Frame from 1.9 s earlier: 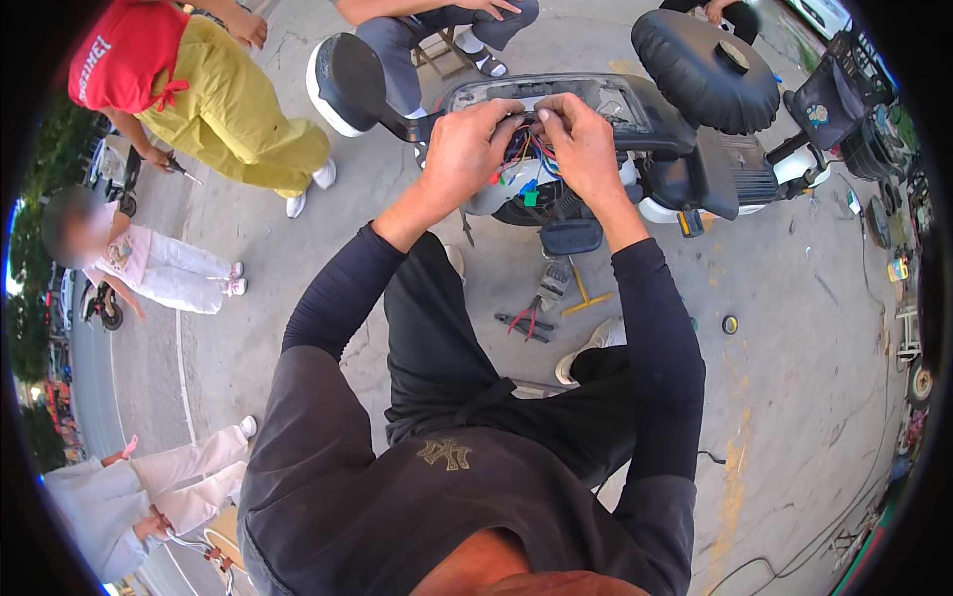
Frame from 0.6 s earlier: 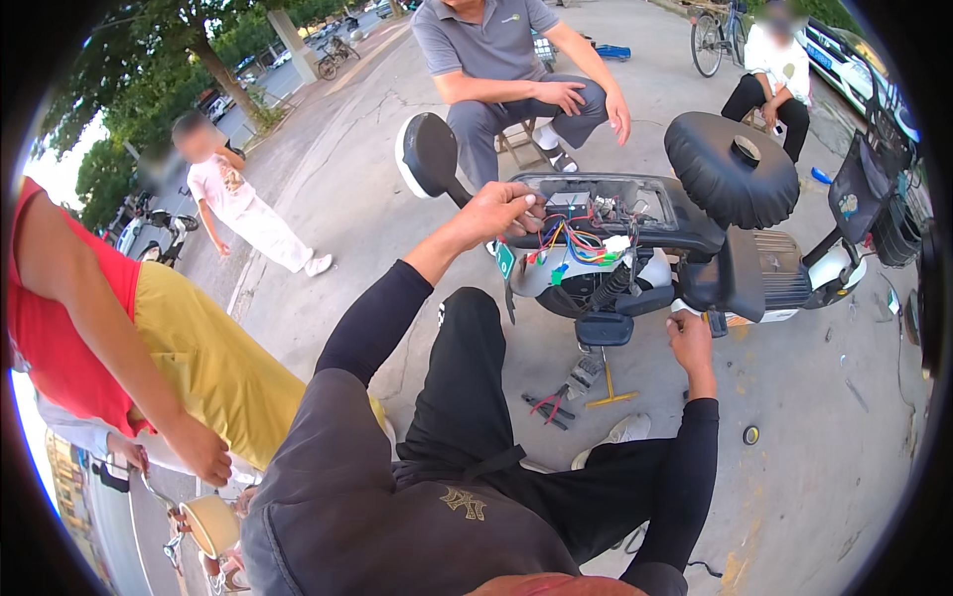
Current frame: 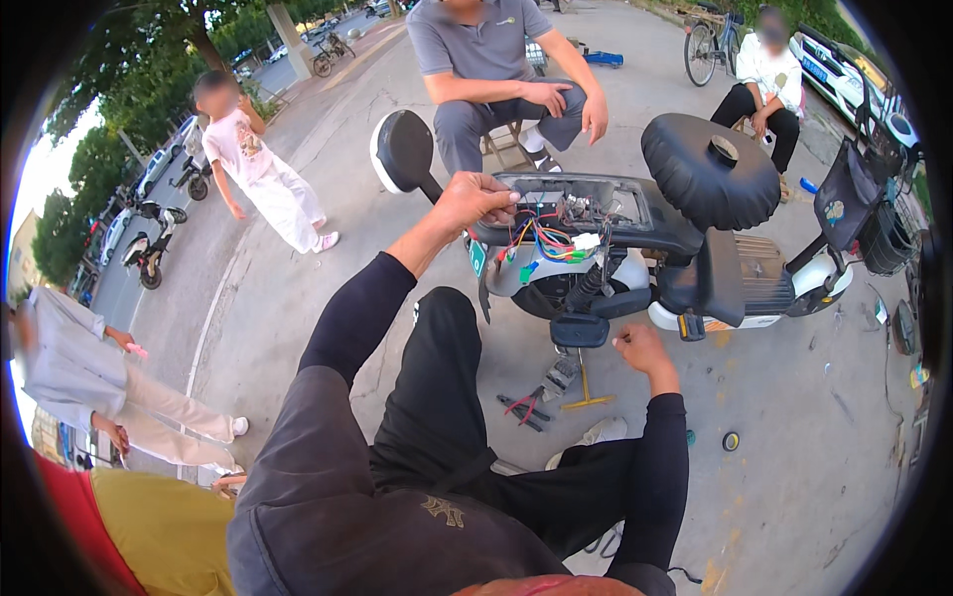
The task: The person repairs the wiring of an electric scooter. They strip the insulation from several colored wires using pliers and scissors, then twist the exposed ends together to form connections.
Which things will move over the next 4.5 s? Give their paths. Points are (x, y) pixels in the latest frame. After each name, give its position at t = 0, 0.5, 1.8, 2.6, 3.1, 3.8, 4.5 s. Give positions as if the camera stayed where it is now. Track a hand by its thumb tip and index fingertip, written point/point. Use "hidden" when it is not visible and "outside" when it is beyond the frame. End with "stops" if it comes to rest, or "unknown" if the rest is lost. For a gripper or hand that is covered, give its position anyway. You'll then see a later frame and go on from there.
left hand: (518, 193)/(512, 200) (500, 201)/(511, 202) (521, 199)/(514, 205) (523, 191)/(514, 198) (515, 209)/(510, 202) (534, 223)/(526, 202) (542, 224)/(544, 213)
right hand: (614, 343)/(619, 339) (608, 345)/(616, 343) (489, 465)/(489, 467) (607, 209)/(611, 212) (555, 253)/(574, 242) (545, 252)/(551, 255) (546, 218)/(556, 218)

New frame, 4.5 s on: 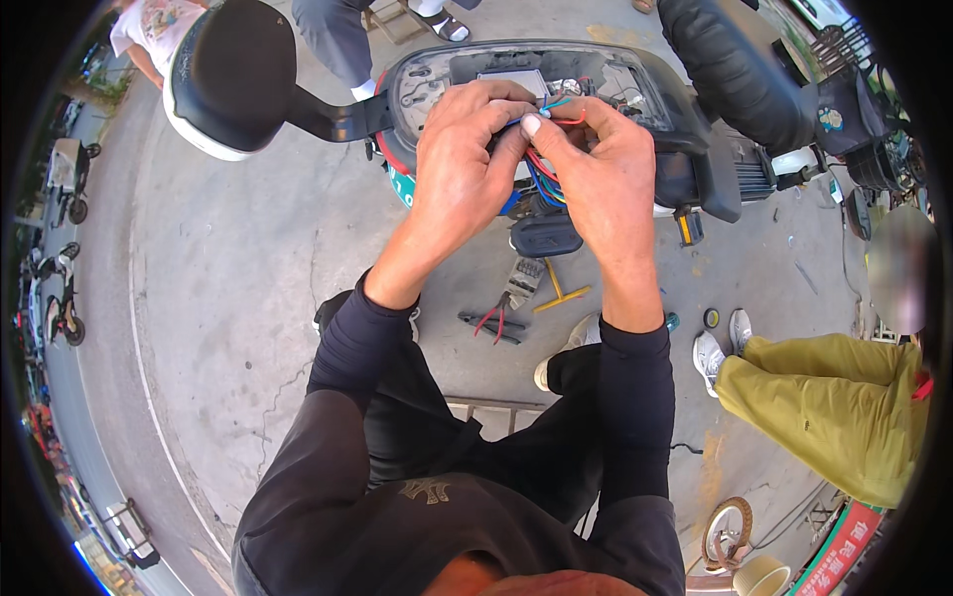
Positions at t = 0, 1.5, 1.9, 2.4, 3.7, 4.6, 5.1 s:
red-handled pliers: (494, 317) (494, 317) (499, 317) (505, 316) (553, 234) (557, 189) (565, 193)
right hand: (535, 123)/(545, 118) (531, 322)/(537, 330) (469, 310)/(489, 310) (510, 342)/(505, 334) (530, 265)/(556, 232) (561, 231)/(595, 229) (587, 240)/(615, 226)

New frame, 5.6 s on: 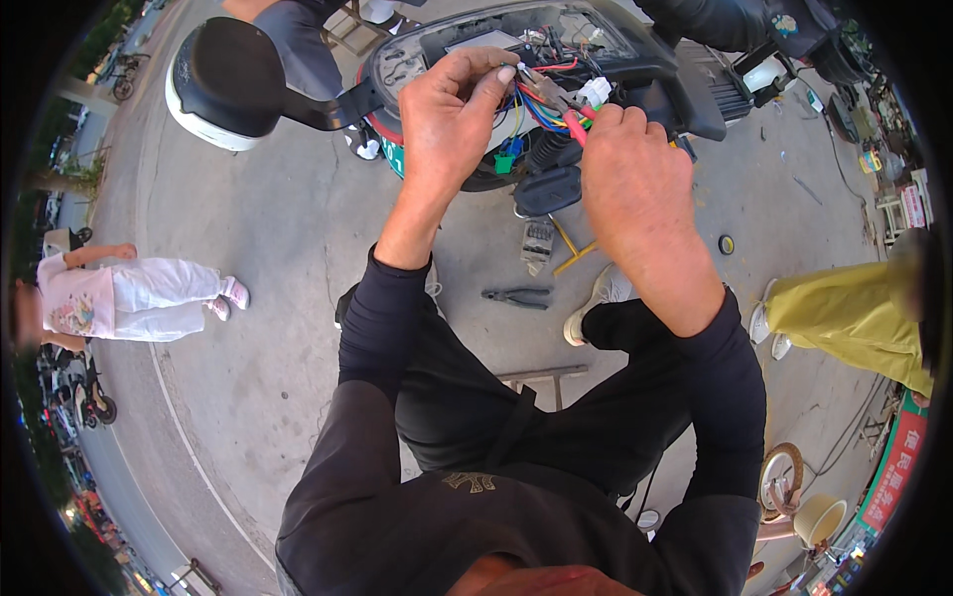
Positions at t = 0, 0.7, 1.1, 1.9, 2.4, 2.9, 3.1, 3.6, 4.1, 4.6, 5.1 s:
red-handled pliers: (566, 115) (571, 120) (560, 123) (563, 113) (637, 20) (489, 29) (501, 18) (736, 84) (558, 337) (539, 350) (538, 350)
left hand: (503, 72)/(509, 59) (513, 74)/(518, 61) (514, 80)/(514, 66) (507, 75)/(506, 65) (512, 73)/(509, 62) (497, 66)/(499, 52) (443, 44)/(454, 29) (405, 80)/(415, 60) (462, 105)/(473, 86) (451, 72)/(459, 60) (442, 95)/(458, 82)
right hand: (602, 142)/(615, 135) (604, 164)/(613, 151) (580, 170)/(596, 162) (582, 151)/(595, 157) (588, 35)/(597, 29) (519, 53)/(524, 42) (523, 44)/(536, 43) (731, 50)/(695, 54) (550, 343)/(557, 346) (539, 359)/(546, 358) (538, 356)/(543, 355)

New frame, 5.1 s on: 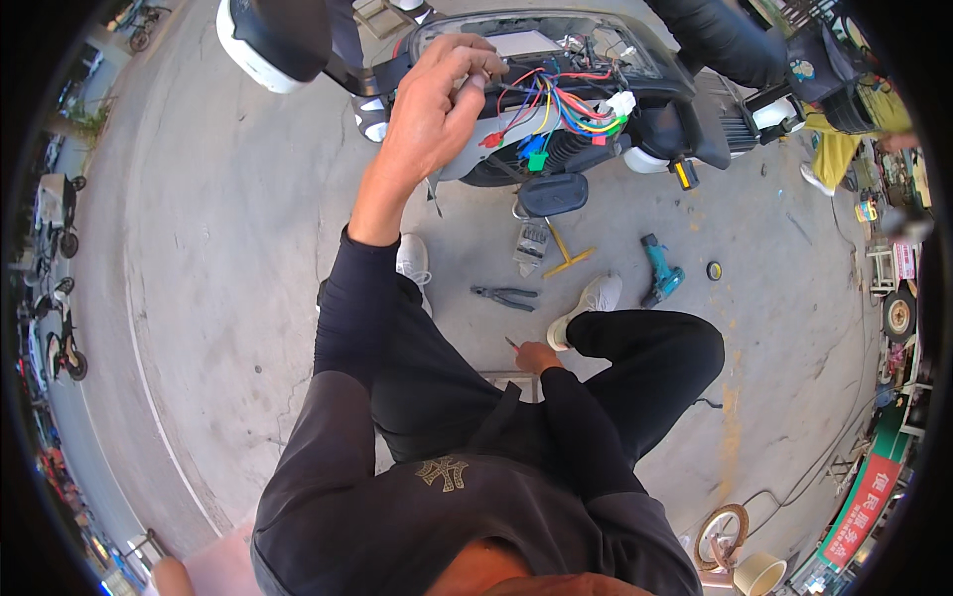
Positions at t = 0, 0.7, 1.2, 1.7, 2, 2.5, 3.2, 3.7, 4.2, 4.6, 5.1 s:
left hand: (479, 79)/(497, 70) (497, 98)/(509, 85) (558, 81)/(542, 67) (538, 87)/(534, 70) (544, 85)/(541, 69) (551, 80)/(543, 71) (543, 73)/(541, 64) (544, 69)/(530, 71) (543, 67)/(538, 67) (542, 61)/(544, 52) (552, 54)/(553, 41)
right hand: (520, 356)/(523, 356) (621, 175)/(625, 168) (586, 68)/(574, 60) (584, 78)/(570, 71) (571, 66)/(566, 65) (567, 66)/(562, 67) (570, 61)/(559, 41) (557, 63)/(548, 54) (561, 58)/(552, 56) (555, 64)/(548, 57) (541, 64)/(538, 58)

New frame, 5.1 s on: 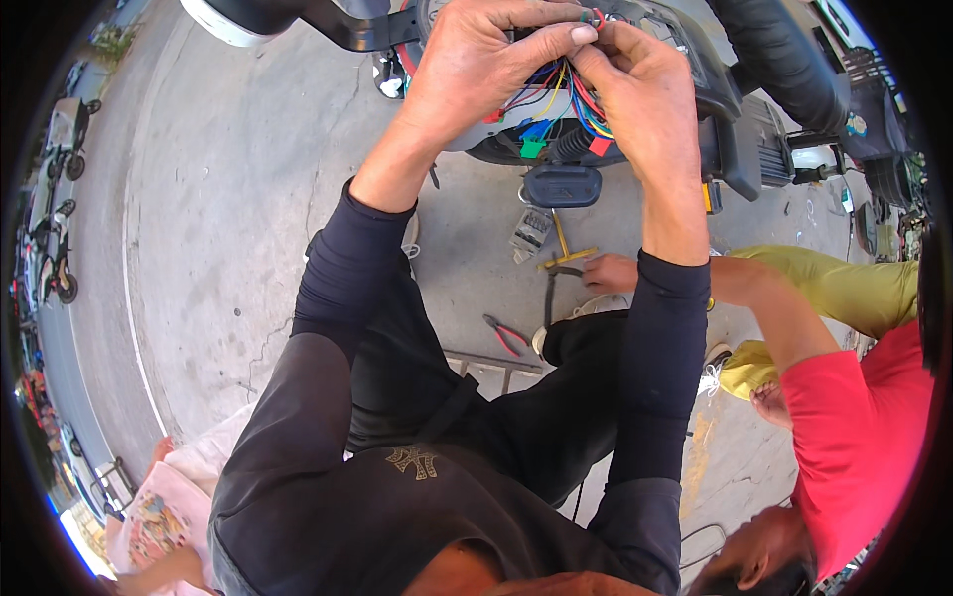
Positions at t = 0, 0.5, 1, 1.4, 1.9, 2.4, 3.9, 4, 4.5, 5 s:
red-handled pliers: (505, 332) (505, 332) (505, 332) (505, 332) (505, 332) (505, 332) (488, 329) (481, 331) (489, 318) (508, 287)
bundle of colored wires with connectors: (572, 101) (591, 113) (582, 111) (579, 109) (585, 111) (589, 113) (485, 52) (494, 60) (444, 12) (416, 2)
left hand: (583, 31)/(588, 16) (522, 93)/(577, 79) (538, 77)/(571, 65) (517, 89)/(544, 73) (537, 102)/(538, 92) (539, 97)/(574, 89) outside outside outside outside
right hand: (569, 41)/(567, 34) (589, 43)/(581, 48) (590, 49)/(581, 49) (588, 46)/(576, 45) (591, 49)/(579, 51) (594, 52)/(578, 55) (490, 331)/(502, 326) (487, 330)/(497, 328) (476, 283)/(474, 287) (592, 376)/(604, 357)

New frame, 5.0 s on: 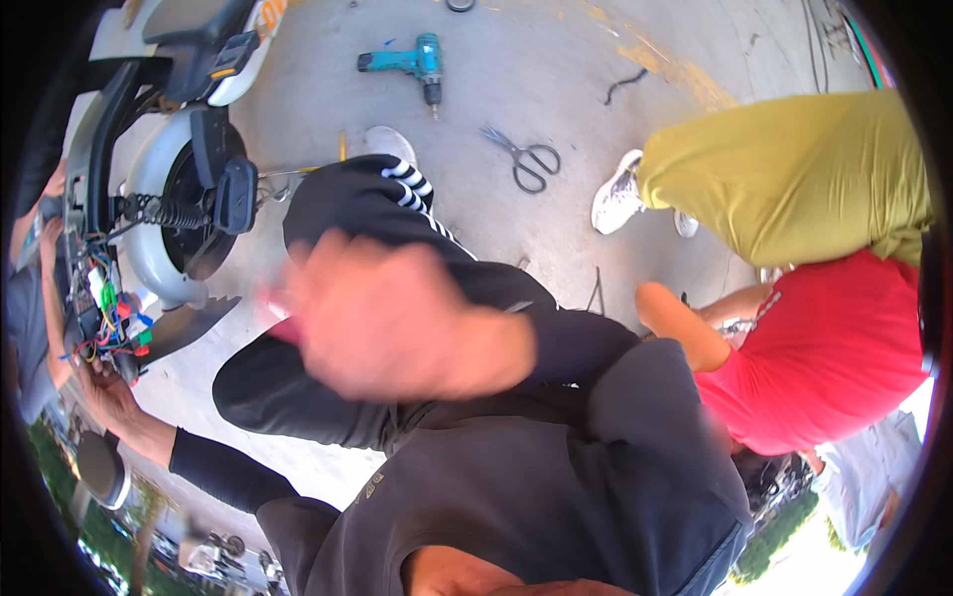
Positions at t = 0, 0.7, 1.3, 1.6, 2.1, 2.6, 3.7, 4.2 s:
red-handled pliers: (283, 316) (484, 179) hidden hidden hidden hidden hidden hidden
large black scissors: (523, 156) (534, 169) (519, 55) (175, 115) (86, 261) (84, 275) (73, 245) (74, 273)
bundle of colored wires with connectors: (113, 331) (141, 308) (125, 302) (125, 302) (122, 311) (121, 316) (122, 306) (116, 320)
left hand: (80, 361)/(82, 351) (96, 337)/(99, 321) (86, 328)/(89, 314) (83, 320)/(86, 304) (83, 319)/(88, 307) (81, 322)/(88, 309) (94, 335)/(90, 319) (125, 308)/(112, 326)
right hand: (328, 313)/(327, 281) (545, 183)/(554, 165) (493, 85)/(493, 59) (167, 158)/(120, 143) (97, 254)/(75, 254) (96, 273)/(77, 270) (83, 276)/(71, 246) (82, 286)/(68, 260)

